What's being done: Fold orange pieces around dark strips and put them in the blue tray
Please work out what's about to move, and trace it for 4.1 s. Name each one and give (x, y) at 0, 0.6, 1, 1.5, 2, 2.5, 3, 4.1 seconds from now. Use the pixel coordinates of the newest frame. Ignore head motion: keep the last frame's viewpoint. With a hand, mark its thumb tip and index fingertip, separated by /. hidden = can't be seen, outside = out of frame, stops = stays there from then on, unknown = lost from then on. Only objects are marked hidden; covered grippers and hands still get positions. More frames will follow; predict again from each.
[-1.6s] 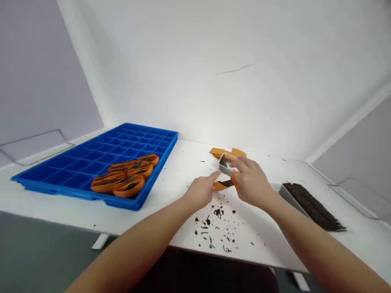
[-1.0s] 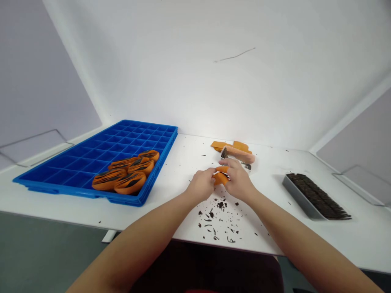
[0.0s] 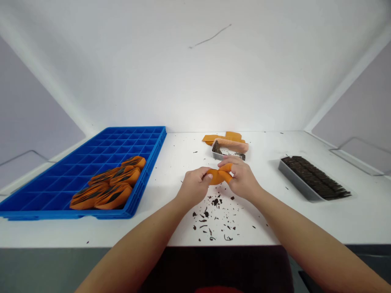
orange pouch: (215, 177) (214, 181) (215, 185) (213, 179) (209, 173) (212, 174) (196, 164) (94, 171)
left hand: (209, 175)/(215, 174) (215, 180)/(214, 181) (214, 176)/(215, 183) (211, 170)/(214, 177) (207, 166)/(208, 171) (206, 172)/(207, 176) (187, 166)/(191, 165) (96, 178)/(95, 175)
right hand: (222, 170)/(220, 174) (221, 175)/(219, 178) (220, 175)/(215, 173) (218, 173)/(215, 169) (215, 176)/(216, 179) (219, 175)/(217, 178) (222, 171)/(221, 166) (218, 181)/(216, 173)

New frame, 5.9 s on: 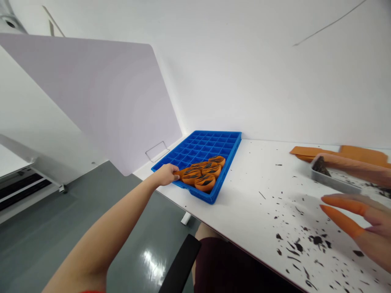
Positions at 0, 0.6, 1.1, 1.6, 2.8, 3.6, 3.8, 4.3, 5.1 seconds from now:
orange pouch: hidden hidden hidden hidden (306, 147) (313, 137) (318, 181) (319, 204) (330, 207)
left hand: (179, 178)/(178, 178) (261, 189)/(260, 183) (296, 181)/(294, 186) (298, 185)/(300, 192) (307, 196)/(307, 201) (294, 175)/(283, 165) (302, 174)/(310, 182) (317, 191)/(311, 200) (329, 210)/(318, 178)

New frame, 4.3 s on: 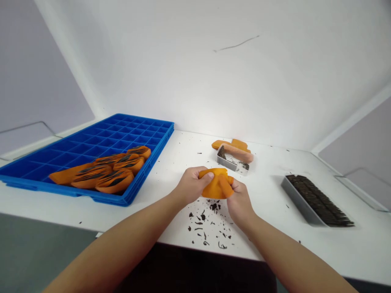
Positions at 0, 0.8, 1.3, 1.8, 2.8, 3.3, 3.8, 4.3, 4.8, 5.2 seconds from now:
orange pouch: (214, 184) (219, 184) (215, 188) (210, 192) (215, 180) (207, 175) (209, 174) (209, 174) (215, 184) (216, 188)
dark brown strip: hidden hidden hidden hidden hidden hidden hidden (244, 165) (230, 170) (223, 174)
left hand: (214, 174)/(211, 181) (218, 188)/(215, 164) (217, 191)/(215, 184) (213, 192)/(205, 189) (206, 178)/(205, 182) (199, 176)/(197, 180) (199, 176)/(198, 180) (200, 176)/(198, 181) (204, 189)/(207, 189) (205, 190)/(208, 191)
right hand: (218, 177)/(218, 187) (219, 186)/(219, 187) (216, 189)/(215, 189) (214, 190)/(211, 191) (236, 150)/(236, 148) (228, 165)/(230, 162) (229, 167)/(228, 160) (243, 163)/(242, 161) (239, 166)/(242, 165) (231, 170)/(231, 168)

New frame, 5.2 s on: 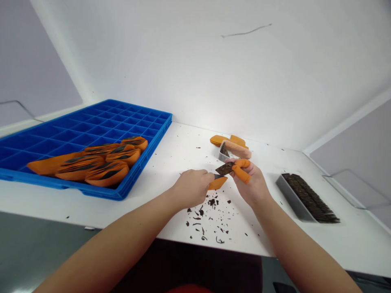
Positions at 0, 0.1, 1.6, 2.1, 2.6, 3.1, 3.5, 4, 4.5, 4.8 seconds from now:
left hand: (204, 185)/(207, 186) (204, 185)/(207, 186) (203, 181)/(213, 179) (204, 181)/(213, 164) (205, 181)/(208, 158) (205, 179)/(209, 169) (206, 179)/(213, 164) (208, 181)/(214, 166) (208, 180)/(213, 164) (209, 181)/(214, 162)
right hand: (234, 166)/(233, 164) (233, 167)/(232, 165) (231, 172)/(231, 169) (233, 170)/(233, 168) (232, 173)/(233, 171) (233, 174)/(234, 172) (232, 176)/(233, 174) (234, 174)/(235, 172) (231, 175)/(231, 175) (230, 176)/(229, 174)

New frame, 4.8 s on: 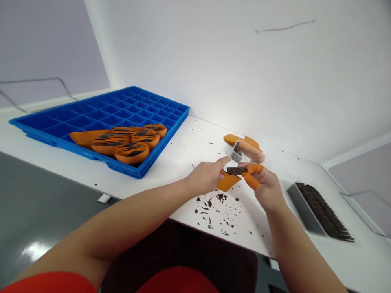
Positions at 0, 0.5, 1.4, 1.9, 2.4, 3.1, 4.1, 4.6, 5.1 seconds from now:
dark brown strip: (236, 171) (237, 174) (231, 172) (230, 168) (231, 164) (229, 165) hidden hidden hidden
left hand: (220, 175)/(228, 158) (221, 177)/(230, 159) (223, 176)/(229, 160) (222, 171)/(227, 158) (223, 169)/(227, 154) (222, 169)/(225, 154) (225, 170)/(225, 172) stops
right hand: (244, 173)/(243, 172) (245, 176)/(245, 174) (238, 172)/(238, 174) (236, 174)/(235, 168) (233, 172)/(234, 158) (230, 174)/(230, 161) (236, 170)/(232, 167) (237, 170)/(232, 170) (241, 171)/(238, 175)

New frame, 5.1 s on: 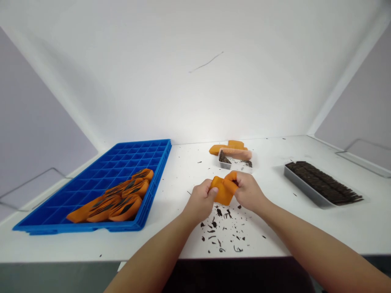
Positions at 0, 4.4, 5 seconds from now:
orange pouch: (222, 191) (90, 212) (75, 219)
left hand: (215, 187)/(218, 189) (89, 219)/(97, 215) (77, 174)/(65, 159)
right hand: (227, 181)/(226, 186) (226, 190)/(228, 187) (225, 188)/(223, 189)

